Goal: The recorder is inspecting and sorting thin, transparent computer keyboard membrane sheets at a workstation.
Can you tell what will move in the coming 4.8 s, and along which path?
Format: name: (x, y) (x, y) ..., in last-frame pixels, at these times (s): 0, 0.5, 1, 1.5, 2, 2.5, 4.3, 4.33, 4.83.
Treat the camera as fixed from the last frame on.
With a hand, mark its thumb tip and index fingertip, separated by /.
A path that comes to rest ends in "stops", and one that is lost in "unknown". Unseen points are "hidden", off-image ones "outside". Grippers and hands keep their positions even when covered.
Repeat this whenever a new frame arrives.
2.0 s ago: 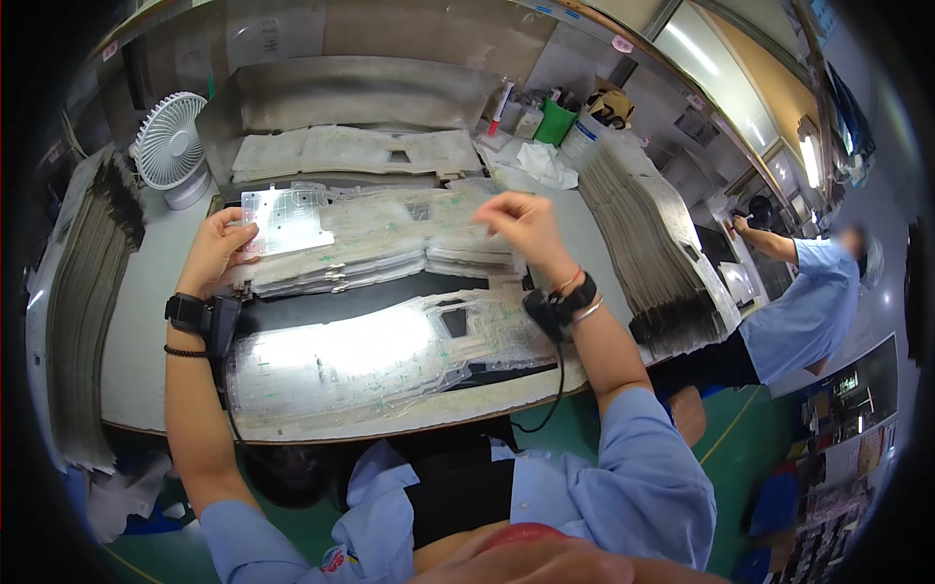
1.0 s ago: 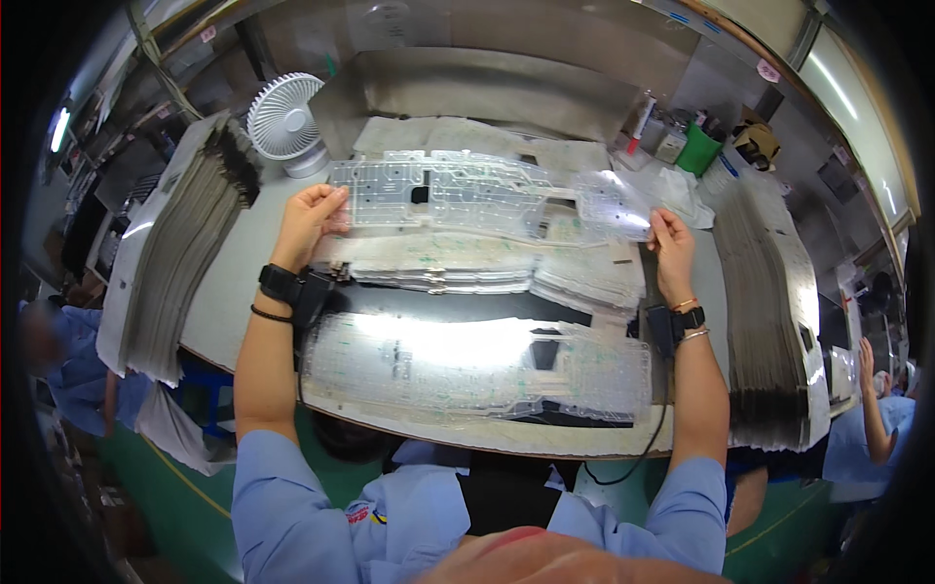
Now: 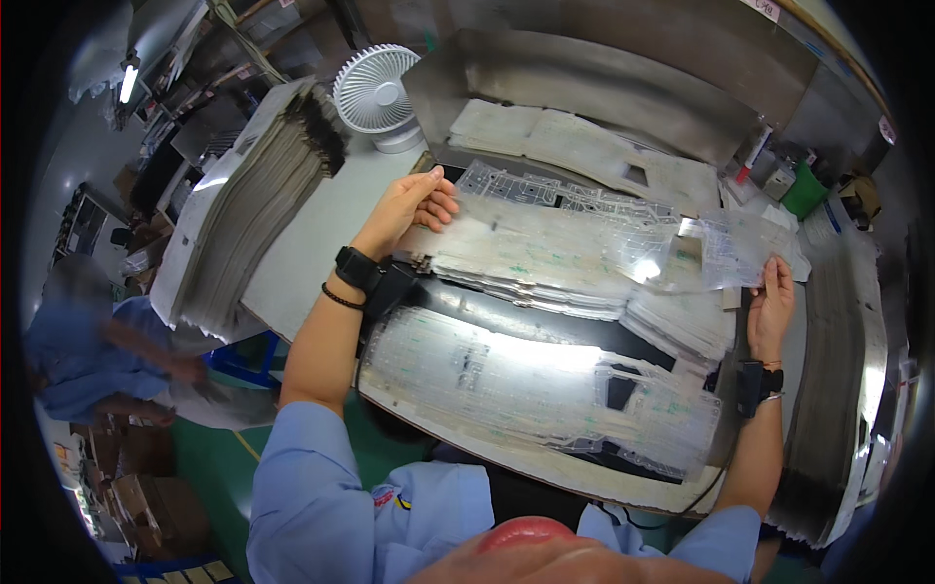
transparent keyboard membrane sheet: (614, 222) (620, 221) (615, 195) (608, 200) (600, 199) (600, 187) (566, 232) (567, 229) (596, 249)
left hand: (438, 174)/(452, 194) (469, 186)/(469, 187) (446, 181)/(459, 185) (447, 189)/(463, 186) (443, 186)/(454, 195) (428, 178)/(444, 185) (411, 187)/(405, 194) (413, 186)/(407, 194) (421, 182)/(421, 193)
right hand: (773, 264)/(770, 254) (769, 260)/(763, 251) (769, 261)/(765, 252) (761, 266)/(759, 254) (762, 268)/(755, 261) (775, 248)/(770, 240) (569, 214)/(541, 213) (562, 213)/(535, 219) (745, 280)/(726, 271)

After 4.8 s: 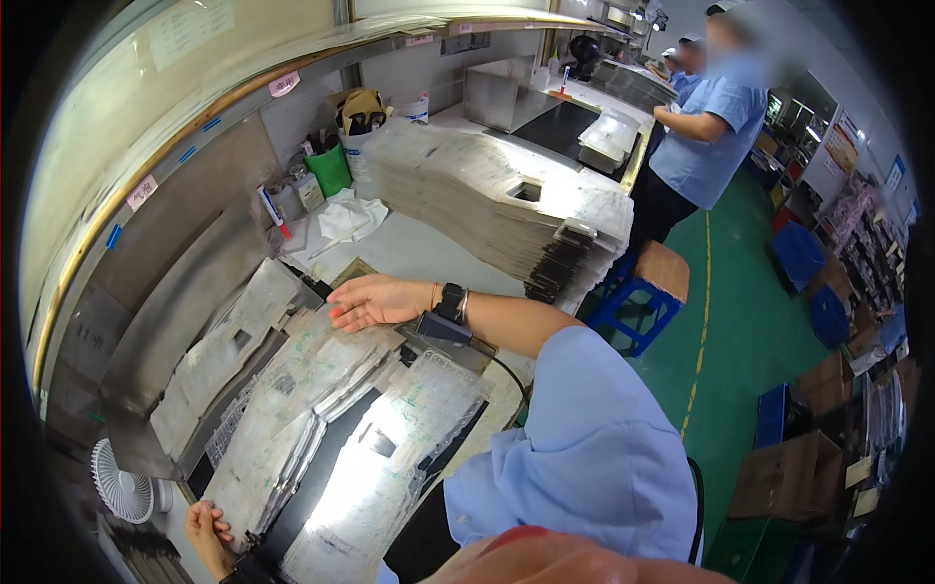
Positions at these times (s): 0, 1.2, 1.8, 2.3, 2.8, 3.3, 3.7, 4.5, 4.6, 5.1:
transparent keyboard membrane sheet: (278, 409) (279, 398) (227, 388) (231, 406) (256, 401) (256, 398) (252, 398) (224, 403) (228, 402) (232, 406)
left hand: (198, 502)/(207, 506) (205, 466)/(213, 460) (180, 501)/(186, 491) (182, 509)/(188, 499) (184, 515)/(185, 509) (186, 512)/(193, 516) (185, 511)/(192, 515) (179, 509)/(188, 504) stops
right hand: (341, 293)/(331, 304) (392, 292)/(392, 293) (323, 245)/(318, 248) (323, 262)/(316, 263) (315, 302)/(309, 306) (319, 310)/(312, 312) (320, 305)/(314, 308) (326, 270)/(322, 273) stops

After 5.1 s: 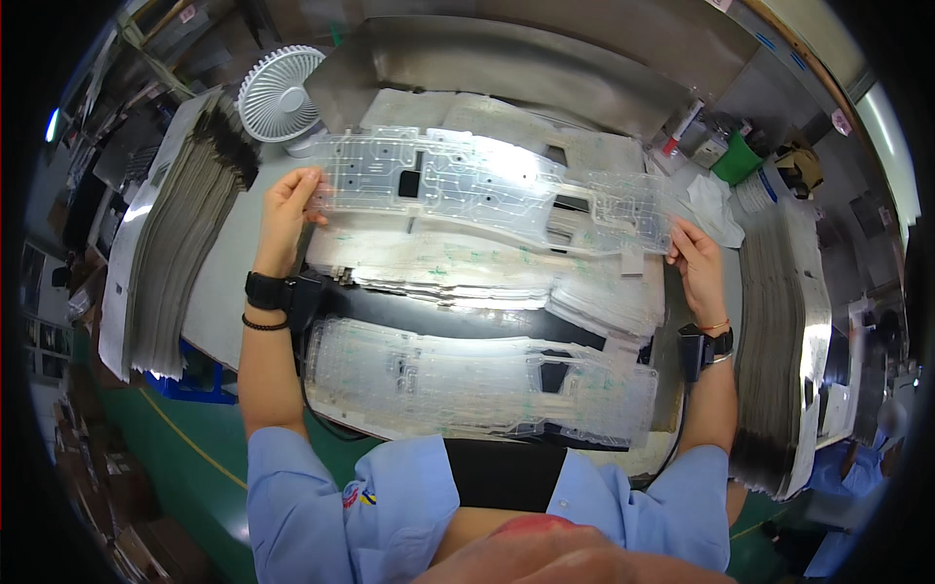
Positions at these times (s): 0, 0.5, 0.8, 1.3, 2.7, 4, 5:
transparent keyboard membrane sheet: (494, 187) (464, 188) (465, 192) (466, 199) hidden hidden hidden
transparent keyboard membrane sheet: hidden hidden hidden hidden (494, 245) (488, 227) (506, 228)
left hand: (313, 172)/(326, 175) (279, 167)/(291, 170) (277, 168)/(287, 170) (277, 169)/(288, 170) (344, 217)/(339, 173) (327, 185)/(335, 155) (231, 205)/(240, 174)
right hand: (678, 230)/(669, 217) (649, 245)/(641, 223) (643, 252)/(637, 227) (642, 252)/(637, 227) (652, 225)/(655, 201) (674, 230)/(676, 206) (692, 270)/(688, 257)

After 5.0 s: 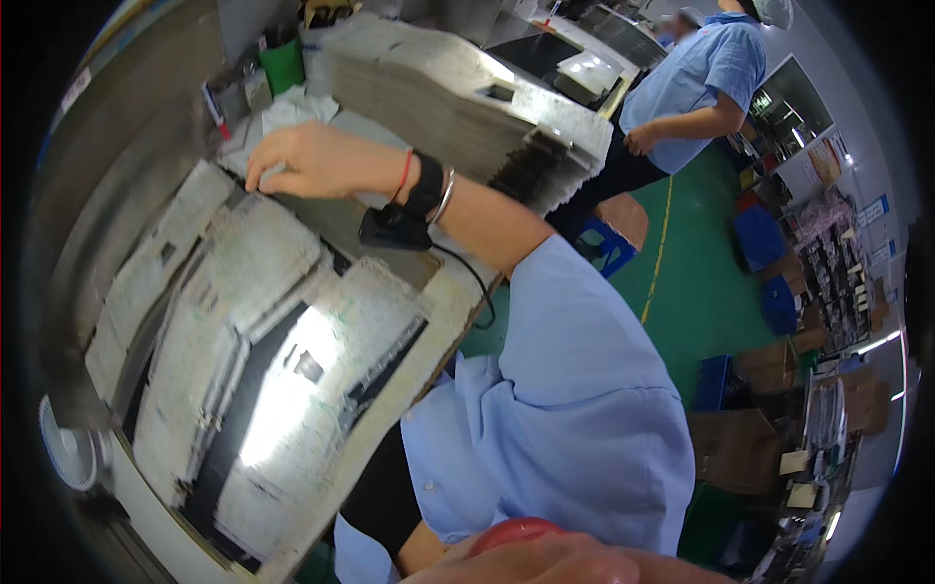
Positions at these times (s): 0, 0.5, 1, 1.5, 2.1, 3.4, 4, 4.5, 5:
transparent keyboard membrane sheet: (205, 321) (205, 321) (205, 321) (205, 321) (205, 321) (181, 324) (182, 320) (189, 324) (190, 325)
left hand: (119, 536)/(101, 516) outside unknown
right hand: (269, 189)/(259, 185) (288, 300)/(275, 290) (291, 333)/(280, 321) unknown

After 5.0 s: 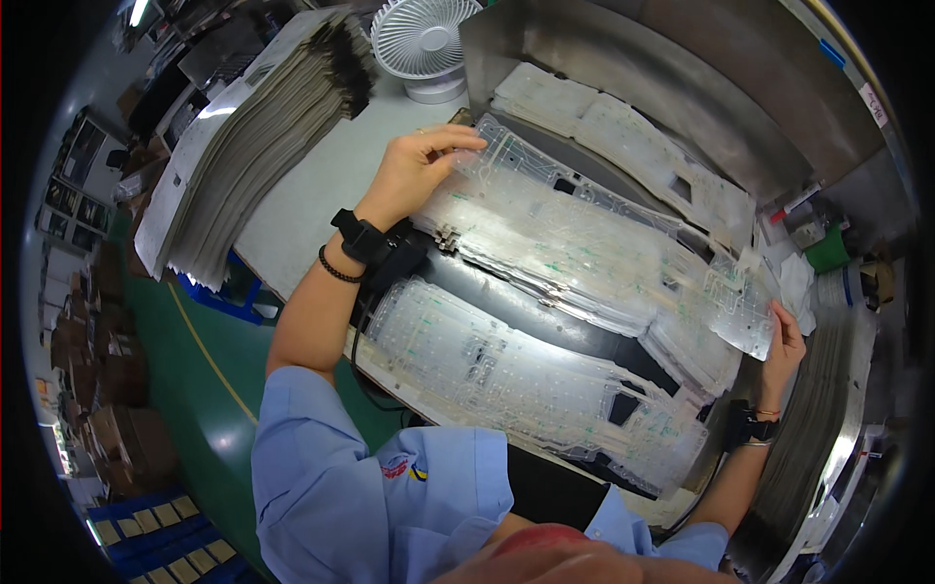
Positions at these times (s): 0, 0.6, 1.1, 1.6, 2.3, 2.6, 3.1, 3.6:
transparent keyboard membrane sheet: (621, 234) (643, 221) (646, 220) (645, 221) (623, 203) (623, 205) (636, 215) (615, 206)
left hand: (459, 152)/(478, 137) (477, 154)/(483, 166) (483, 166)/(489, 179) (482, 163)/(488, 177) (439, 133)/(449, 140) (442, 135)/(452, 142) (466, 151)/(474, 161) (436, 129)/(446, 135)

